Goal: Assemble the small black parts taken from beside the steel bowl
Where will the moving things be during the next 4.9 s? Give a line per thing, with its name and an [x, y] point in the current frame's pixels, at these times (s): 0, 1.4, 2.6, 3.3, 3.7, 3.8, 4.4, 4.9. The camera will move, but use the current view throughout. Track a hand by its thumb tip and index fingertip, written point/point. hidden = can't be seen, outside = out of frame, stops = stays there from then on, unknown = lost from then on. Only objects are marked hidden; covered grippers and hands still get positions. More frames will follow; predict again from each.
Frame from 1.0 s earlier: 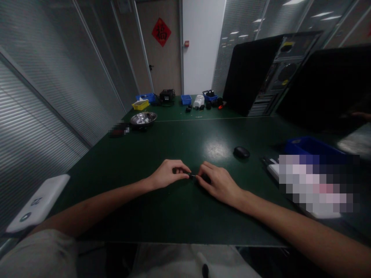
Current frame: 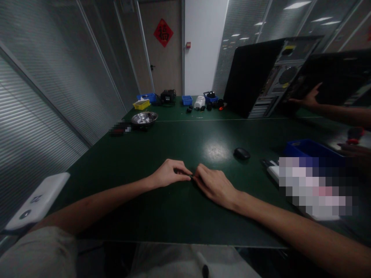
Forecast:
small black part: [192, 178] [188, 176] [147, 140] hidden hidden hidden hidden hidden
small black part: hidden hidden hidden hidden hidden hidden [135, 138] [190, 172]
left hand: [190, 180]/[193, 176] [188, 171]/[189, 167] [148, 142]/[151, 139] [132, 137]/[134, 136] [132, 137]/[134, 137] [132, 137]/[134, 137] [138, 139]/[139, 137] [189, 176]/[193, 170]

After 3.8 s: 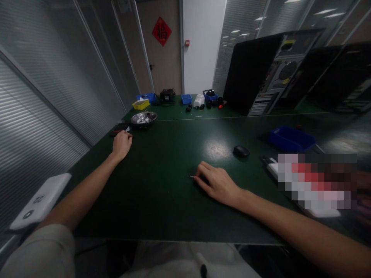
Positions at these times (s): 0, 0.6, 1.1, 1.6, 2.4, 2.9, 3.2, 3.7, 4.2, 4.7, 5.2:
small black part: hidden [134, 138] [189, 171] [188, 173] [189, 173] [188, 173] [188, 173] [189, 176] [191, 175] [186, 176] [185, 168]
left hand: [132, 137]/[133, 137] [138, 139]/[138, 137] [188, 175]/[192, 169] [187, 175]/[190, 172] [187, 176]/[190, 172] [186, 175]/[189, 171] [186, 176]/[189, 172] [187, 179]/[190, 174] [187, 174]/[192, 173] [185, 168]/[190, 165] [184, 171]/[189, 167]

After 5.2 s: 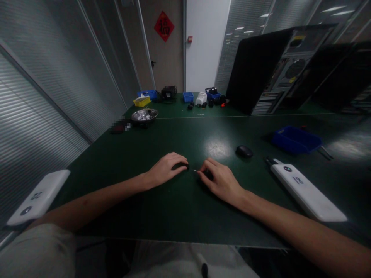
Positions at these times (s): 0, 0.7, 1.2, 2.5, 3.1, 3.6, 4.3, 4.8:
small black part: [187, 167] [133, 134] hidden hidden hidden hidden hidden hidden
left hand: [186, 170]/[190, 166] [135, 136]/[135, 133] [127, 135]/[129, 134] [128, 135]/[128, 135] [183, 170]/[183, 167] [190, 177]/[193, 173] stops

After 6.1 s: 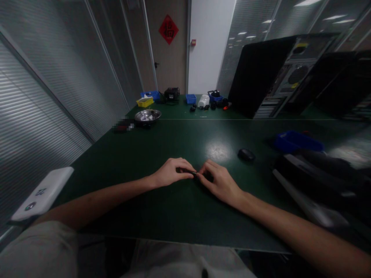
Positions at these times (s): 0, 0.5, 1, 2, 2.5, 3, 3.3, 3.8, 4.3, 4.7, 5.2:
small black part: [195, 175] [192, 175] [194, 175] [132, 134] hidden hidden hidden hidden hidden hidden hidden
left hand: [193, 178]/[197, 173] [189, 168]/[194, 167] [193, 178]/[197, 174] [133, 135]/[134, 132] [132, 134]/[133, 133] [132, 134]/[132, 134] [133, 135]/[134, 133] [192, 178]/[193, 174] stops

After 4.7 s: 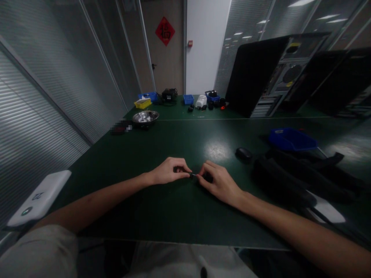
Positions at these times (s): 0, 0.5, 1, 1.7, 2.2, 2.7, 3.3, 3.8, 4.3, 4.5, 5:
small black part: [192, 175] [192, 176] [191, 173] [191, 172] [159, 141] hidden hidden hidden hidden hidden hidden
small black part: hidden hidden hidden hidden hidden hidden hidden hidden hidden [146, 139] [192, 178]
left hand: [190, 177]/[192, 174] [190, 179]/[193, 174] [190, 173]/[192, 170] [189, 176]/[194, 171] [158, 145]/[160, 139] [137, 137]/[139, 135] [136, 137]/[137, 136] [136, 137]/[136, 136] [136, 137]/[136, 136] [147, 140]/[148, 139] [190, 180]/[193, 172]

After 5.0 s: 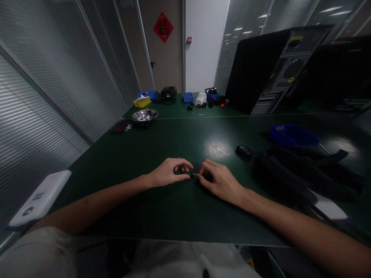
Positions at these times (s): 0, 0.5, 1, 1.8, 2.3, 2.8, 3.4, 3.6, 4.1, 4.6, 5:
small black part: [192, 176] [192, 176] [192, 175] [193, 176] [193, 175] [189, 176] [183, 160] [160, 142] hidden hidden hidden
left hand: [190, 179]/[193, 171] [190, 178]/[192, 174] [190, 178]/[192, 174] [190, 179]/[194, 172] [189, 170]/[194, 169] [187, 169]/[191, 167] [179, 162]/[184, 158] [158, 144]/[162, 140] [126, 136]/[126, 133] stops

